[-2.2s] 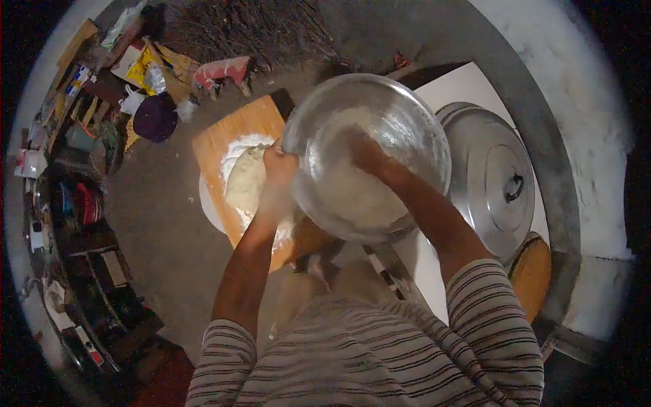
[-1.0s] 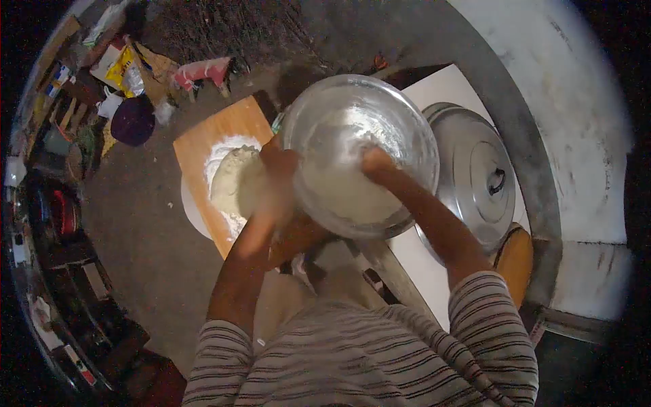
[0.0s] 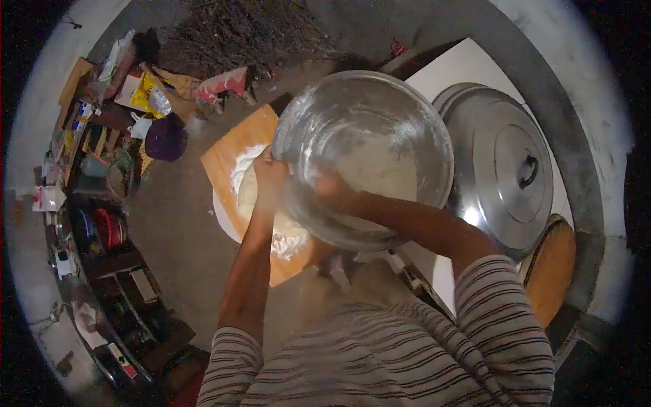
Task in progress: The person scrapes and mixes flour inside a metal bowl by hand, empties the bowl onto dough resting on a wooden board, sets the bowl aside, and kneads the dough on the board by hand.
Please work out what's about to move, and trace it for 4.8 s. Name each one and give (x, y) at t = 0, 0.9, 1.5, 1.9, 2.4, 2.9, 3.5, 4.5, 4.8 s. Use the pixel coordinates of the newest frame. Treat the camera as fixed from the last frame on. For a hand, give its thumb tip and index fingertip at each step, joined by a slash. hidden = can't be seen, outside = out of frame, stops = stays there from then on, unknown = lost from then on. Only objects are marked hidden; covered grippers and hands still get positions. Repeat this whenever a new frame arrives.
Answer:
large stainless steel bowl: (362, 161) (362, 153) (355, 148) (355, 149) (354, 154) (348, 156) (351, 156) stops
left hand: (284, 163)/(287, 149) (289, 124)/(280, 108) (298, 192)/(290, 171) (287, 184)/(282, 167) (283, 178)/(283, 158) (283, 176)/(283, 157) (281, 175)/(283, 157) (279, 175)/(281, 153) (280, 174)/(280, 152)
right hand: (311, 176)/(307, 171) (359, 152)/(357, 148) (303, 174)/(306, 167) (366, 196)/(366, 184) (338, 178)/(331, 163) (333, 172)/(326, 162) (327, 179)/(320, 170) (328, 151)/(318, 142) (347, 198)/(339, 185)

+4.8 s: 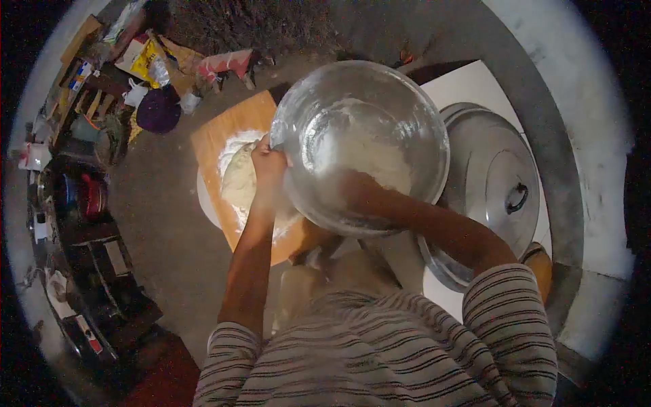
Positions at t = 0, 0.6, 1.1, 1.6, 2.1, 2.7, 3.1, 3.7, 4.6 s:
left hand: (280, 154)/(284, 131) (285, 156)/(286, 140) (292, 148)/(283, 132) (292, 147)/(283, 129) (292, 147)/(287, 131) (282, 146)/(287, 126) (280, 145)/(286, 127) (281, 145)/(286, 125) (287, 164)/(276, 143)
right hand: (342, 191)/(335, 176) (360, 152)/(354, 142) (360, 145)/(357, 141) (333, 154)/(333, 149) (332, 175)/(329, 162) (317, 149)/(312, 138) (312, 178)/(308, 171) (303, 141)/(297, 133) (328, 138)/(330, 134)

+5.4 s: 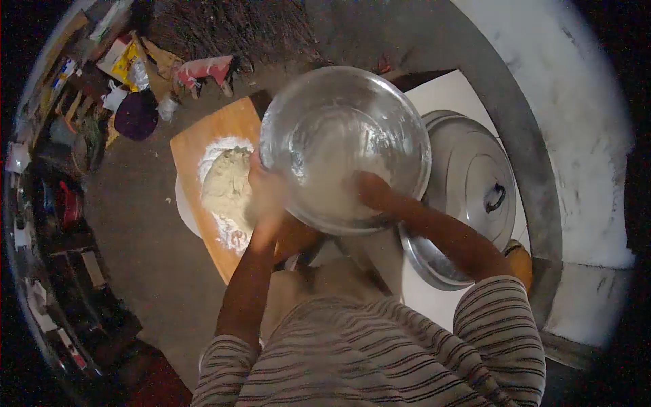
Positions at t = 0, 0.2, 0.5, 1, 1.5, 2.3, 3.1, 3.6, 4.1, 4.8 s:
right hand: (355, 187)/(348, 176) (350, 155)/(347, 142) (356, 173)/(348, 165) (346, 164)/(345, 159) (342, 153)/(337, 144) (340, 164)/(332, 157) (341, 164)/(339, 152) (323, 148)/(318, 145) (297, 187)/(290, 175) (359, 174)/(355, 167)

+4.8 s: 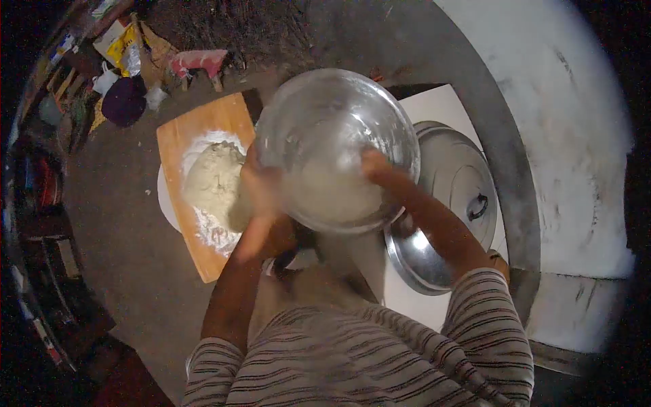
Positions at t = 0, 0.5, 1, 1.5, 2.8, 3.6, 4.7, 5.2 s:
large stainless steel bowl: (338, 151) (340, 153) (285, 116) (157, 175) (168, 117) (207, 142) (204, 141) (195, 128)
left hand: (271, 167)/(262, 138) (299, 208)/(302, 199) (243, 226)/(240, 208) (151, 243)/(154, 234) (131, 170)/(134, 168) (146, 171)/(150, 157) (142, 146)/(147, 133) (134, 155)/(136, 146)
right hand: (348, 176)/(344, 170) (351, 141)/(347, 123) (320, 165)/(325, 159) (144, 211)/(163, 188) (210, 182)/(217, 174) (237, 167)/(236, 159) (260, 194)/(259, 178) (186, 163)/(197, 160)

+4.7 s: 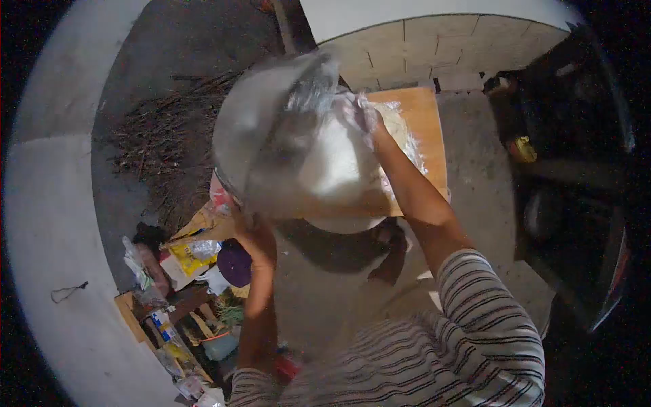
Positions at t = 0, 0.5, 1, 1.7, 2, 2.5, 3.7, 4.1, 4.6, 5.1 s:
large stainless steel bowl: (279, 132) (269, 154) (260, 162) (306, 98) (343, 50) (358, 27) (352, 23) stops
left hand: (260, 212)/(248, 200) (274, 237)/(268, 233) (281, 237)/(275, 230) (318, 191)/(318, 184) (352, 144)/(353, 141) (338, 95)/(335, 98) (327, 89)/(303, 88) (325, 86)/(300, 82) (326, 89)/(302, 87) (313, 80)/(298, 84)
right hand: (361, 94)/(344, 95) (304, 172)/(304, 160) (294, 185)/(296, 173) (325, 144)/(329, 124) (372, 99)/(358, 88) (391, 56)/(381, 54) (347, 42)/(341, 44) (345, 71)/(340, 70) (366, 72)/(354, 73) (398, 81)/(381, 85)

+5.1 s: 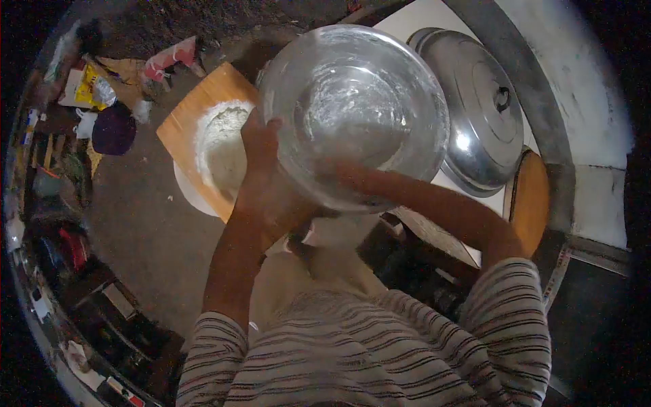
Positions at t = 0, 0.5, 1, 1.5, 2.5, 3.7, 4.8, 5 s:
large stainless steel bowl: (355, 119) (347, 121) (347, 123) (351, 120) (374, 135) (392, 141) (385, 124) (378, 115)
left hand: (282, 118)/(273, 103) (275, 114)/(273, 95) (276, 112)/(274, 95) (280, 110)/(278, 93) (295, 150)/(287, 119) (326, 158)/(305, 140) (307, 163)/(292, 132) (300, 156)/(283, 126)
right hand: (328, 175)/(316, 164) (349, 173)/(328, 169) (378, 181)/(363, 174) (357, 209)/(349, 196) (360, 191)/(360, 180) (304, 139)/(316, 128) (388, 97)/(386, 65) (387, 129)/(389, 106)

